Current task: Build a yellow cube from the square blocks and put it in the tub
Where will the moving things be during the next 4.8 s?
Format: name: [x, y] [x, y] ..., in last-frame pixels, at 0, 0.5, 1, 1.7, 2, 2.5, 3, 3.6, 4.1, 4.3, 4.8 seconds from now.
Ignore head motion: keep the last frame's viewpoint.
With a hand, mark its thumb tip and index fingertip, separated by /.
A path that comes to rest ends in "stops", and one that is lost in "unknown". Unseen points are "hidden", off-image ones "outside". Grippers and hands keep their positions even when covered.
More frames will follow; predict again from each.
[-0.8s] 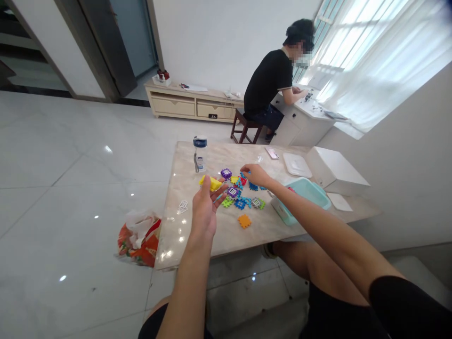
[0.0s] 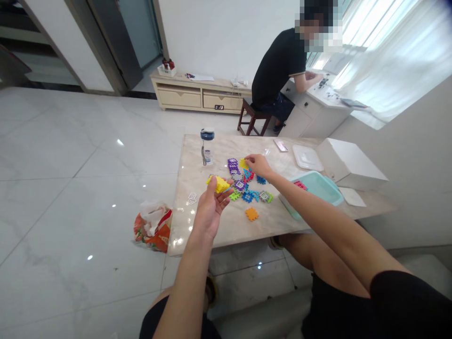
stack of yellow square blocks: [220, 185] [259, 198] [261, 201] [263, 205] stops
yellow square block: [244, 164] [279, 195] [269, 199] hidden hidden hidden hidden hidden hidden hidden hidden
left hand: [217, 175]/[225, 180] [258, 190]/[258, 195] [264, 195]/[262, 195] [269, 202]/[267, 206] [267, 200]/[265, 203] [269, 202]/[267, 209] stops
right hand: [248, 164]/[245, 163] [277, 190]/[268, 187] [268, 193]/[264, 191] [262, 215]/[257, 196] [263, 213]/[256, 195] [260, 216]/[256, 193] [258, 218]/[255, 197] stops

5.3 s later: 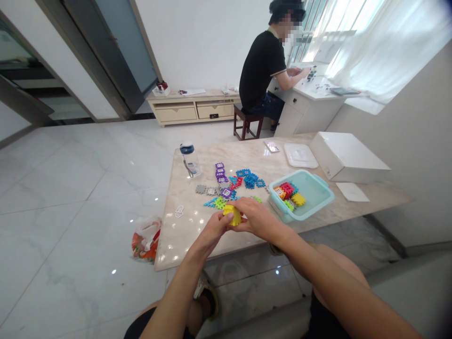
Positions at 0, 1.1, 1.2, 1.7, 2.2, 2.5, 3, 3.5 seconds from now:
stack of yellow square blocks: [232, 216] [233, 214] [233, 214] [231, 218] [220, 205] [227, 211] [235, 218] [246, 210]
left hand: [235, 213]/[240, 218] [234, 212]/[242, 217] [234, 212]/[241, 215] [234, 215]/[242, 217] [230, 210]/[220, 197] [238, 219]/[230, 202] [243, 226]/[239, 206] [250, 226]/[244, 202]
right hand: [230, 228]/[225, 209] [229, 228]/[225, 206] [229, 228]/[225, 206] [230, 229]/[223, 210] [236, 201]/[234, 202] [231, 211]/[226, 217] [229, 220]/[228, 225] [244, 215]/[242, 214]

